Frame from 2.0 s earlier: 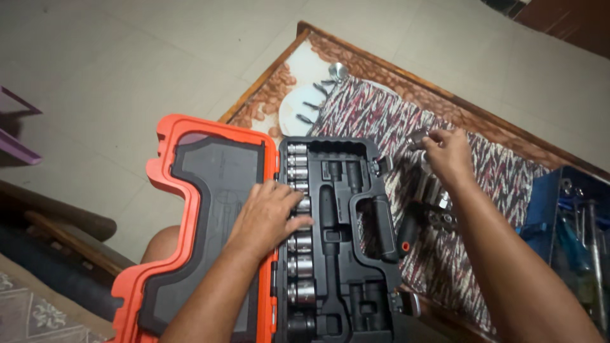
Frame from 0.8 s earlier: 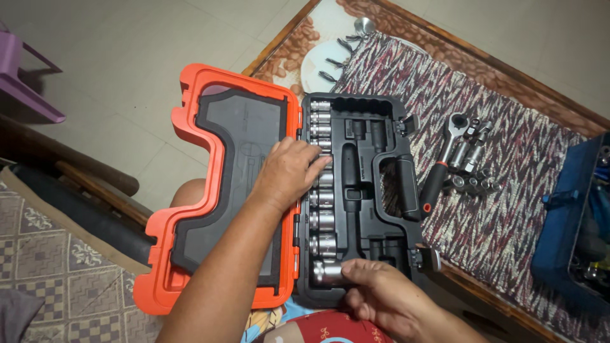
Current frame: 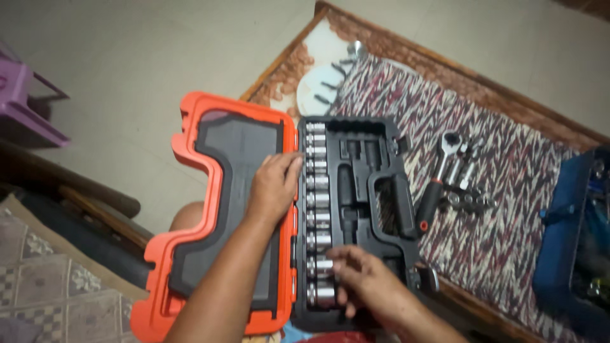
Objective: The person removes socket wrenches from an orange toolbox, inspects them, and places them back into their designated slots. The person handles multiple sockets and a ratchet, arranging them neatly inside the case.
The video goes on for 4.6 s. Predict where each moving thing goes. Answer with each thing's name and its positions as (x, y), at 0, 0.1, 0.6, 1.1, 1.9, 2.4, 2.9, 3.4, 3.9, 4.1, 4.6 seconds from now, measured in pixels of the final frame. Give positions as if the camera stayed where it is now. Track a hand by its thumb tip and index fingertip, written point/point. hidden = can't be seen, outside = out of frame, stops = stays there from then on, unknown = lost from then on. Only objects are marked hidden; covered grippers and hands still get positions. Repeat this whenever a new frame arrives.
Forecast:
medium chrome socket: (315, 140) (315, 140) (315, 140) (315, 140) (315, 140) (316, 142) (329, 132) (318, 140) stops
left hand: (299, 160)/(300, 155) (298, 160)/(299, 153) (307, 176)/(306, 165) (308, 175)/(306, 159) (312, 163)/(310, 148) (310, 163)/(305, 150) (308, 162)/(302, 144) (309, 166)/(309, 149) stops
right hand: (335, 267)/(327, 261) (334, 265)/(326, 260) (328, 149)/(328, 144) (335, 150)/(337, 143) (324, 156)/(328, 153) (329, 139)/(329, 139) (342, 133)/(341, 134) (329, 138)/(326, 140) (324, 127)/(329, 129) (329, 126)/(328, 129) (334, 126)/(331, 128)

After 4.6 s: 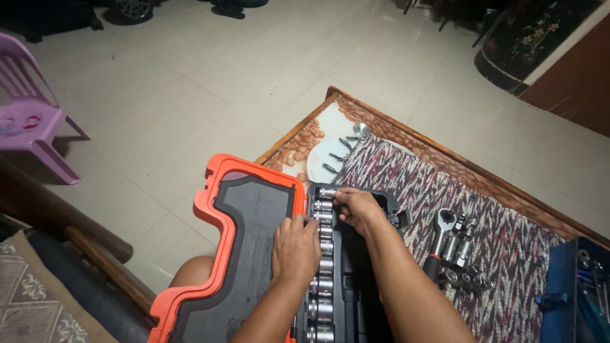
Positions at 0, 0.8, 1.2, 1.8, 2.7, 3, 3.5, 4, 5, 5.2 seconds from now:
left hand: (317, 233)/(317, 223) (318, 228)/(318, 219) (317, 227)/(316, 215) (314, 227)/(312, 207) (316, 229)/(313, 211) (317, 232)/(317, 221) (304, 224)/(307, 210) (314, 232)/(315, 222) (331, 248)/(333, 230) (333, 251)/(334, 237)
right hand: (337, 194)/(334, 195) (325, 203)/(334, 203) (335, 197)/(332, 198) (333, 201)/(330, 202) (330, 215)/(338, 209) (334, 236)/(338, 233) (344, 228)/(343, 230) (338, 229)/(335, 232) (337, 244)/(335, 246) (334, 244)/(329, 248)

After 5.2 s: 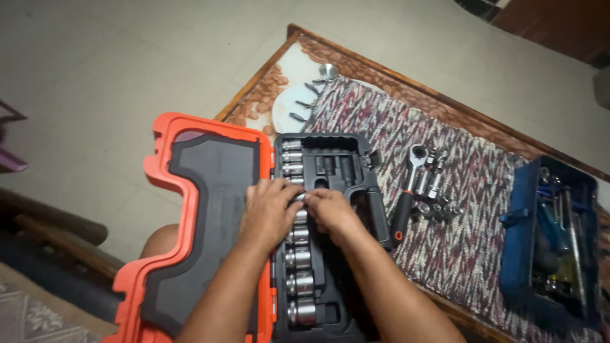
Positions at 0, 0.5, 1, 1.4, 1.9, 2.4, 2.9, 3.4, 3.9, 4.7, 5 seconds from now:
small chrome socket: hidden hidden hidden hidden hidden (422, 231) (396, 198) (343, 191) (313, 145) (307, 142) (307, 142)
right hand: (305, 196)/(301, 201) (446, 163)/(450, 161) (431, 176)/(446, 179) (418, 215)/(420, 206) (417, 239)/(433, 220) (419, 236)/(433, 228) (406, 195)/(400, 187) (342, 197)/(339, 188) (313, 151)/(317, 138) (311, 148)/(318, 135) (309, 150)/(310, 143)

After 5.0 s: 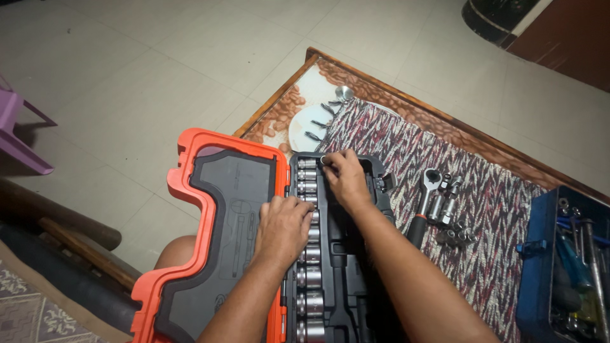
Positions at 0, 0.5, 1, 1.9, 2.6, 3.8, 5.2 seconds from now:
small chrome socket: (325, 160) (325, 161) (325, 161) (325, 161) (325, 161) (373, 165) (367, 164)
right hand: (326, 169)/(327, 162) (333, 163)/(335, 157) (445, 241)/(453, 225) (342, 165)/(347, 158) (341, 164)/(344, 155) (373, 165)/(375, 161) (467, 235)/(476, 234)

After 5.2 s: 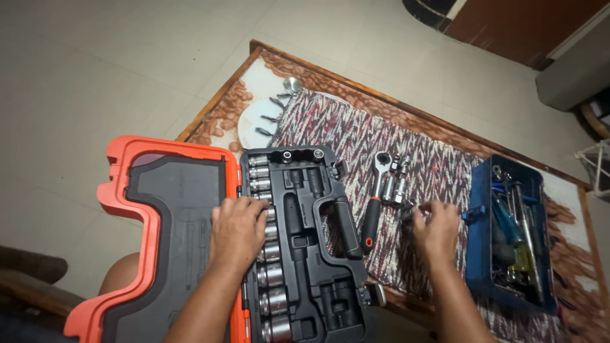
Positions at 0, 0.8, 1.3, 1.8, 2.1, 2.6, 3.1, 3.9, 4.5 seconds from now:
small chrome socket: (416, 212) (307, 168) (274, 155) (273, 154) (275, 156) (273, 154) (317, 128) (307, 153) (305, 154)
right hand: (417, 210)/(425, 208) (316, 163)/(317, 163) (274, 158)/(277, 155) (286, 161)/(285, 151) (275, 161)/(276, 156) (274, 162)/(274, 156) (317, 128)/(322, 126) (319, 154)/(313, 147) (363, 170)/(362, 157)

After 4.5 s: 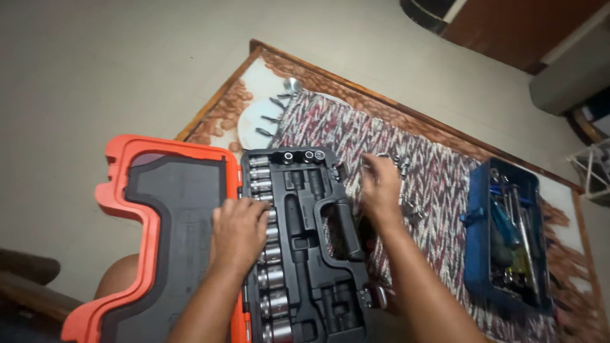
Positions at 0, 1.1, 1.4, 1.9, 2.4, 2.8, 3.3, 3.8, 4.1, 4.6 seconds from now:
small chrome socket: hidden (333, 155) (303, 156) (300, 157) (299, 156) (299, 156) (300, 158) (299, 157) (316, 155) (309, 156)
right hand: (367, 171)/(366, 159) (331, 161)/(333, 148) (302, 163)/(302, 150) (303, 166)/(301, 157) (324, 162)/(316, 153) (308, 161)/(311, 154) (311, 147)/(312, 144) (301, 161)/(299, 158) (318, 150)/(320, 145) (314, 162)/(310, 157)

